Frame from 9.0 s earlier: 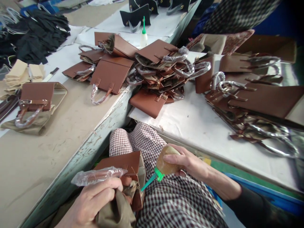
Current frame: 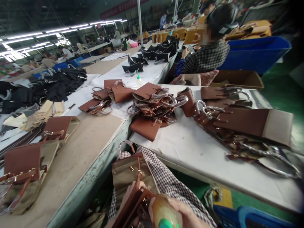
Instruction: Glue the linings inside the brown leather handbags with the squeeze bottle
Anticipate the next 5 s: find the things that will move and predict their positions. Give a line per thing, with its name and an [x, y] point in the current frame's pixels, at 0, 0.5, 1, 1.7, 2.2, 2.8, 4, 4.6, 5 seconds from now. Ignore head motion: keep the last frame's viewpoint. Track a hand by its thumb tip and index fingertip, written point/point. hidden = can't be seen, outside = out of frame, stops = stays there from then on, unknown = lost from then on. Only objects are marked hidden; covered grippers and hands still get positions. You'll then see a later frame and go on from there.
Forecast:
amber glue squeeze bottle with green nozzle: [166, 214] [170, 212] [174, 210] [157, 177] [149, 181] [161, 170] hidden hidden [174, 156]
brown leather handbag with olive lining: hidden hidden [130, 192] [125, 189] [121, 192] [126, 195] [111, 196] [120, 189] [124, 186]

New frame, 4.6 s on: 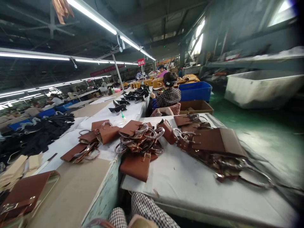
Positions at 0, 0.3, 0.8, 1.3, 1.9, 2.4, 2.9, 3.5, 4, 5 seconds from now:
amber glue squeeze bottle with green nozzle: hidden [155, 196] [140, 221] outside outside outside outside [153, 214] [147, 212] outside

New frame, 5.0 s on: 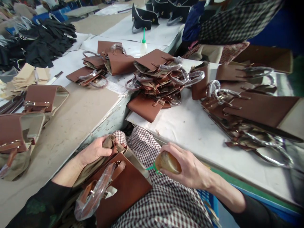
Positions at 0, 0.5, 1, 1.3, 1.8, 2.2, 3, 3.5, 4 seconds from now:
amber glue squeeze bottle with green nozzle: [167, 163] [170, 151] [163, 150] [157, 149] [161, 153] [160, 157] [157, 168] [161, 169] [159, 183]
brown leather handbag with olive lining: [119, 185] [111, 183] [114, 176] [111, 177] [109, 179] [107, 179] [104, 189] stops
left hand: [114, 153]/[118, 142] [107, 169]/[112, 158] [107, 182]/[113, 175] [106, 189]/[112, 184] [103, 194]/[109, 190] [105, 196]/[111, 194] [99, 215]/[110, 214] [99, 209]/[108, 209] [99, 206]/[109, 204]
right hand: [162, 169]/[160, 155] [166, 152]/[165, 145] [157, 152]/[160, 142] [152, 152]/[153, 142] [156, 155]/[158, 146] [154, 161]/[157, 150] [153, 168]/[154, 160] [156, 166]/[158, 161] [154, 178]/[154, 177]

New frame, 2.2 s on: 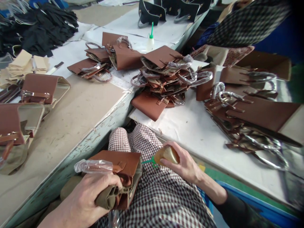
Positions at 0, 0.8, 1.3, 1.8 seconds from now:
amber glue squeeze bottle with green nozzle: [167, 156] [164, 166] [168, 168] [167, 182]
brown leather handbag with olive lining: [114, 176] [110, 186] stops
left hand: [112, 194]/[119, 192] [105, 212]/[117, 212] [106, 206]/[117, 207] [106, 203]/[117, 202]
right hand: [161, 160]/[163, 148] [160, 167]/[160, 159] [164, 165]/[164, 159] [163, 177]/[162, 175]

